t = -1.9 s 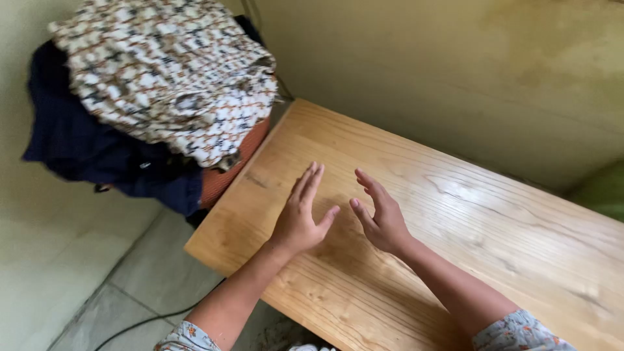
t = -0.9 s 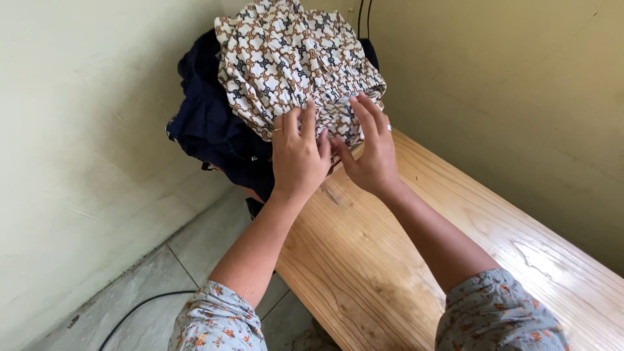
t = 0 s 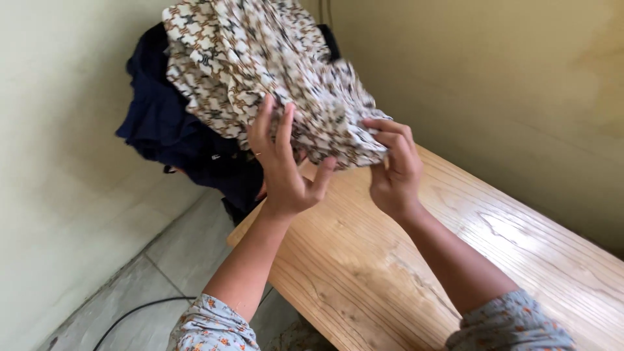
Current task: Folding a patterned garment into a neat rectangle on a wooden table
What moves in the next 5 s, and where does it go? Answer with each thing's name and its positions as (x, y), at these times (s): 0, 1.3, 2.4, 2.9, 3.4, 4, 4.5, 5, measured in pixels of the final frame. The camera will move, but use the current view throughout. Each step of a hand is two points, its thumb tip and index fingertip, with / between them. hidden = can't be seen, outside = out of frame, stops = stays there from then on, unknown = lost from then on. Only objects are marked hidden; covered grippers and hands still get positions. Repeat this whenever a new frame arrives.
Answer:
white patterned trousers: (297, 88) (458, 270) (504, 289) (491, 302) (507, 313) (464, 309) (476, 270) (475, 259)
left hand: (336, 159)/(288, 107) (551, 301)/(568, 323) (410, 212)/(422, 202) (441, 267)/(443, 224) (480, 350)/outside (499, 281)/(495, 271) (417, 182)/(423, 182) (400, 180)/(414, 164)
right hand: (370, 150)/(372, 139) outside outside outside outside/(494, 321) (507, 346)/(511, 341) (592, 323)/(582, 310) (514, 332)/(516, 309)

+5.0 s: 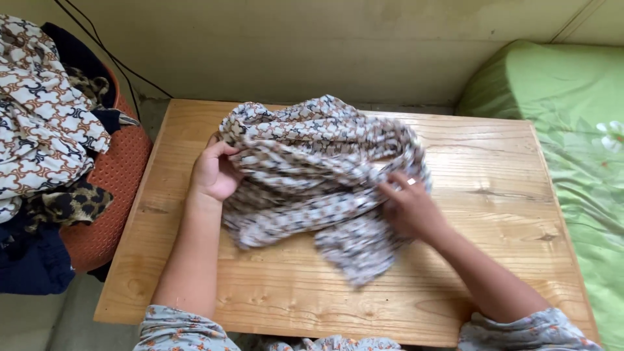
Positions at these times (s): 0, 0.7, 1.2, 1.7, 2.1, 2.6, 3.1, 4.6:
white patterned trousers: (322, 175) (383, 166) (353, 154) (348, 159) (275, 215) (301, 236) (334, 218) (345, 178)
left hand: (232, 148)/(234, 127) (295, 159)/(295, 155) (221, 114)/(227, 116) (242, 163)/(242, 153) (144, 180)/(194, 148) (174, 158)/(182, 151) (158, 152)/(171, 148) (342, 237)/(335, 216)
right hand: (386, 206)/(376, 189) (421, 196)/(416, 169) (425, 192)/(410, 188) (454, 190)/(455, 172) (459, 206)/(455, 201) (456, 180)/(452, 175) (492, 211)/(519, 194) (515, 185)/(526, 186)

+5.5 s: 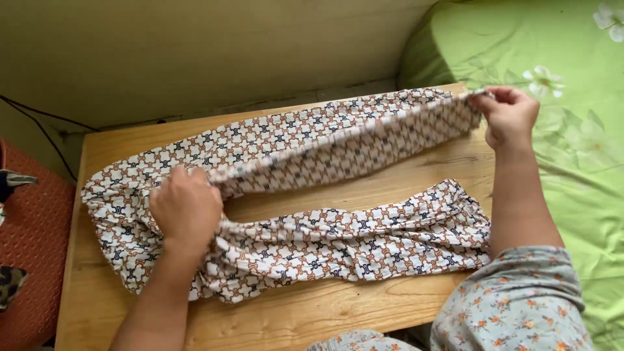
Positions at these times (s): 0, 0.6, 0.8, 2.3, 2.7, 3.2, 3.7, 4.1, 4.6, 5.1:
white patterned trousers: (283, 166) (295, 191) (298, 192) (296, 177) (301, 181) (300, 211) (314, 205) (297, 191) (293, 196) (305, 189)
left hand: (205, 192)/(194, 185) (223, 240)/(265, 214) (229, 253)/(265, 224) (218, 220)/(235, 177) (263, 221)/(255, 219) (260, 296)/(273, 284) (148, 177)/(115, 179) (100, 181)/(84, 188) (88, 190)/(86, 168) (130, 179)/(93, 151)
right hand: (477, 94)/(485, 87) (510, 155)/(503, 151) (500, 176)/(491, 170) (314, 215)/(299, 178) (318, 250)/(307, 230) (345, 272)/(341, 270) (339, 147)/(341, 119) (359, 133)/(364, 110) (361, 135)/(365, 111) (356, 138)/(361, 112)

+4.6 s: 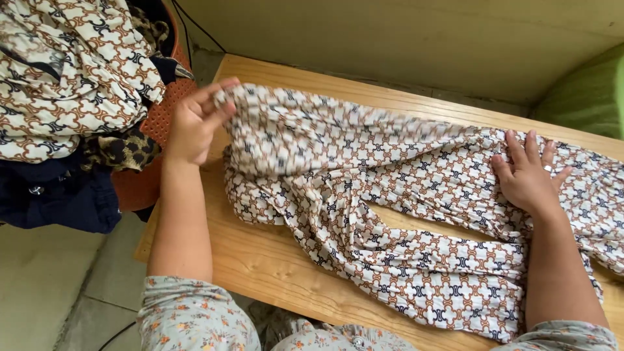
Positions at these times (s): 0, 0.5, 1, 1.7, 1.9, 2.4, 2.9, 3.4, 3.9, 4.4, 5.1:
white patterned trousers: (400, 190) (407, 187) (401, 186) (401, 180) (396, 176) (399, 173) (422, 174) (416, 164) (416, 154) (432, 144) (402, 136)
left hand: (238, 108)/(240, 87) (251, 109)/(233, 72) (362, 148)/(360, 128) (370, 203)/(382, 157) (370, 272)/(375, 243) (370, 224)/(376, 214) (299, 162)/(320, 150) (261, 83)/(262, 77) (385, 142)/(389, 124) (481, 184)/(478, 181) (448, 180)/(451, 146)
right hand: (493, 157)/(509, 133) (489, 159)/(505, 132) (461, 158)/(486, 127) (507, 160)/(533, 133) (465, 217)/(481, 223) (438, 303)/(449, 258) outside outside (584, 182)/(605, 193) outside (607, 205)/(611, 204)

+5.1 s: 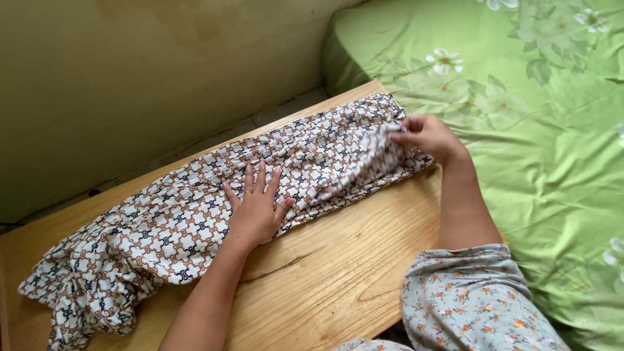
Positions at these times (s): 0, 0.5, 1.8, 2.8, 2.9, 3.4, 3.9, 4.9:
white patterned trousers: (234, 190) (240, 190) (268, 182) (261, 203) (255, 208) (234, 209) (238, 200) (243, 198)
left hand: (292, 197)/(277, 169) (280, 209)/(272, 182) (174, 298)/(116, 313) (128, 341)/(108, 318) outside outside (135, 343)/outside outside/(66, 350)
right hand: (394, 137)/(397, 134) (413, 162)/(408, 132) (186, 202)/(179, 183) (223, 191)/(213, 189) (222, 191)/(204, 196) (108, 310)/(95, 302) (95, 221)/(80, 229) (173, 258)/(169, 252)

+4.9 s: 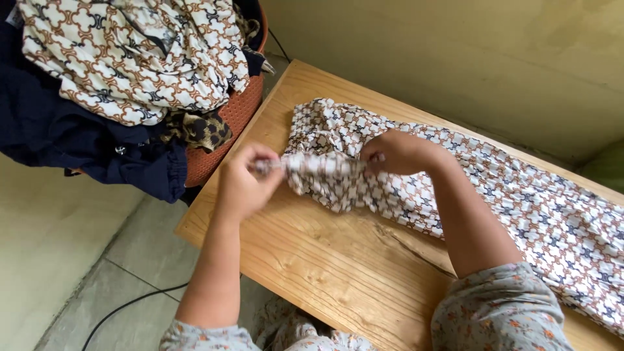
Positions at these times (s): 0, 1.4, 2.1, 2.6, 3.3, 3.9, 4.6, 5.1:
white patterned trousers: (468, 190) (453, 198) (454, 198) (455, 197) (466, 195) (458, 197) (449, 201) (454, 216)
left hand: (282, 170)/(277, 160) (285, 116)/(278, 108) (268, 110)/(269, 104) (281, 110)/(281, 122) (293, 128)/(278, 117) (285, 108)/(285, 112) (281, 107)/(275, 100) (271, 107)/(272, 98)
right hand: (366, 173)/(362, 166) (417, 119)/(424, 109) (507, 167)/(507, 166) (480, 200)/(472, 200) (433, 204)/(447, 179) (386, 199)/(402, 161) (352, 251)/(344, 245) (362, 258)/(352, 241)

